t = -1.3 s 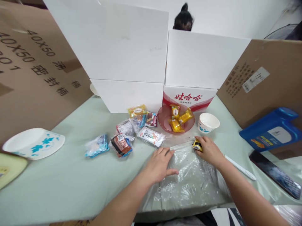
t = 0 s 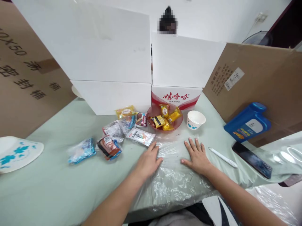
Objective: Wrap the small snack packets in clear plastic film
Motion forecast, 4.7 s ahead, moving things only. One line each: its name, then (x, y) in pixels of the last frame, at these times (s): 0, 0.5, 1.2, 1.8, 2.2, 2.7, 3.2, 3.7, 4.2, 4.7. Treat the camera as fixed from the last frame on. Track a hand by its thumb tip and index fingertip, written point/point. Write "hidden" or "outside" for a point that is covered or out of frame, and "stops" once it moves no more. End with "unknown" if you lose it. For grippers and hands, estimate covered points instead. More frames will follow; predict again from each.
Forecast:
clear plastic film: (178, 173) (180, 166) (186, 160) (182, 159) (182, 158) (181, 159) (181, 161) (185, 163) (189, 162) (185, 161)
left hand: (160, 158)/(160, 148) (172, 191)/(171, 178) (169, 167)/(165, 164) (161, 155)/(162, 144) (160, 153)/(161, 144) (159, 149)/(157, 141) (172, 172)/(177, 157) (173, 185)/(174, 170) (161, 173)/(164, 176) (162, 157)/(163, 155)
right hand: (181, 159)/(185, 141) (206, 205)/(195, 181) (211, 160)/(205, 159) (203, 152)/(202, 150) (206, 153)/(203, 148) (207, 153)/(205, 147) (187, 172)/(187, 152) (204, 194)/(199, 167) (219, 181)/(213, 180) (212, 158)/(210, 158)

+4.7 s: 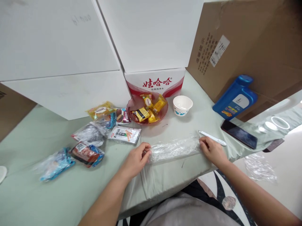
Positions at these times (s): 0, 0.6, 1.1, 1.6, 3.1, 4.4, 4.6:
clear plastic film: (174, 150) (173, 148) (177, 146) (174, 146) (170, 150) (170, 147) (172, 144)
left hand: (150, 151)/(150, 150) (148, 146)/(147, 144) (160, 160)/(165, 152) (162, 165)/(166, 151) (164, 174)/(170, 161) (160, 159)/(163, 151) (164, 168)/(170, 159)
right hand: (202, 142)/(200, 142) (197, 137)/(197, 136) (193, 137)/(193, 133) (185, 160)/(186, 137) (161, 137)/(163, 137) (160, 132)/(162, 132) (166, 126)/(166, 126)

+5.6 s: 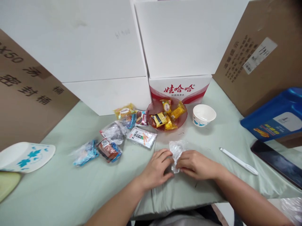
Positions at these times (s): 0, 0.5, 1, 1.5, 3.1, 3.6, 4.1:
left hand: (172, 173)/(175, 163) (168, 160)/(171, 152) (170, 162)/(176, 160) (169, 163)/(175, 158) (162, 224)/(181, 199) (162, 221)/(177, 202) (156, 197)/(164, 191)
right hand: (181, 169)/(176, 171) (182, 153)/(178, 147) (179, 147)/(179, 141) (173, 154)/(169, 147) unknown

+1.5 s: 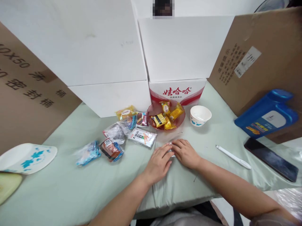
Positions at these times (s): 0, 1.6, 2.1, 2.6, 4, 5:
white snack packet: (143, 137) (143, 137) (143, 137) (143, 137) (174, 150) (171, 151)
clear plastic film: (143, 137) (143, 137) (143, 137) (143, 137) (175, 150) (172, 147)
white pen-shaped cutter: (234, 157) (234, 157) (234, 157) (234, 157) (226, 156) (217, 152)
left hand: (169, 160)/(174, 156) (164, 208)/(181, 189) (164, 206)/(176, 192) (158, 186)/(165, 183) (168, 164)/(173, 161) (152, 147)/(151, 148)

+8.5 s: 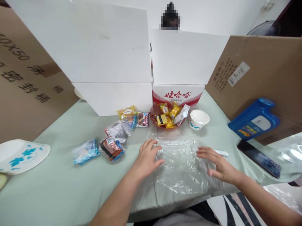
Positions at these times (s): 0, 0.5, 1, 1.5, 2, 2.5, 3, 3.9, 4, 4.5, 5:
clear plastic film: (179, 164) (181, 161) (175, 153) (174, 157) (177, 157) (174, 157) (175, 156) (180, 157) (179, 158) stops
left hand: (162, 161)/(162, 150) (160, 179)/(168, 157) (160, 163)/(157, 165) (151, 154)/(151, 155) (162, 153)/(163, 153) (168, 171)/(172, 152) (170, 182)/(167, 168) (154, 155)/(155, 157) (154, 152)/(155, 154) (157, 153)/(160, 150) (160, 163)/(164, 156)
right hand: (204, 175)/(195, 157) (206, 153)/(202, 157) (197, 145)/(195, 149) (197, 148)/(197, 143) (195, 146)/(197, 142) (180, 159)/(179, 145) (195, 176)/(190, 162) (207, 155)/(204, 155) (205, 154)/(201, 154) (196, 157)/(195, 151) (197, 184)/(193, 159)

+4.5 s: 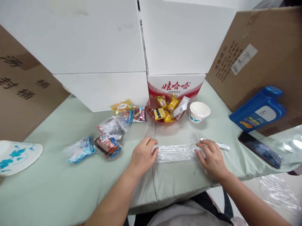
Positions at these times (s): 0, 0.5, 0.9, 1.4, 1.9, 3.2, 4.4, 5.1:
clear plastic film: (176, 153) (176, 154) (184, 170) (184, 158) (181, 150) (179, 153) (177, 148) (173, 149)
left hand: (155, 149)/(158, 146) (158, 158)/(162, 151) (173, 169)/(175, 167) (170, 171)/(177, 174) (171, 171)/(181, 165) (173, 172)/(175, 164) (169, 163)/(174, 151) (168, 161)/(173, 156)
right hand: (196, 151)/(194, 145) (197, 177)/(192, 152) (210, 192)/(199, 189) (188, 152)/(186, 153) (179, 142)/(177, 135) (179, 142)/(176, 138) (179, 143)/(181, 145) (175, 150)/(171, 146)

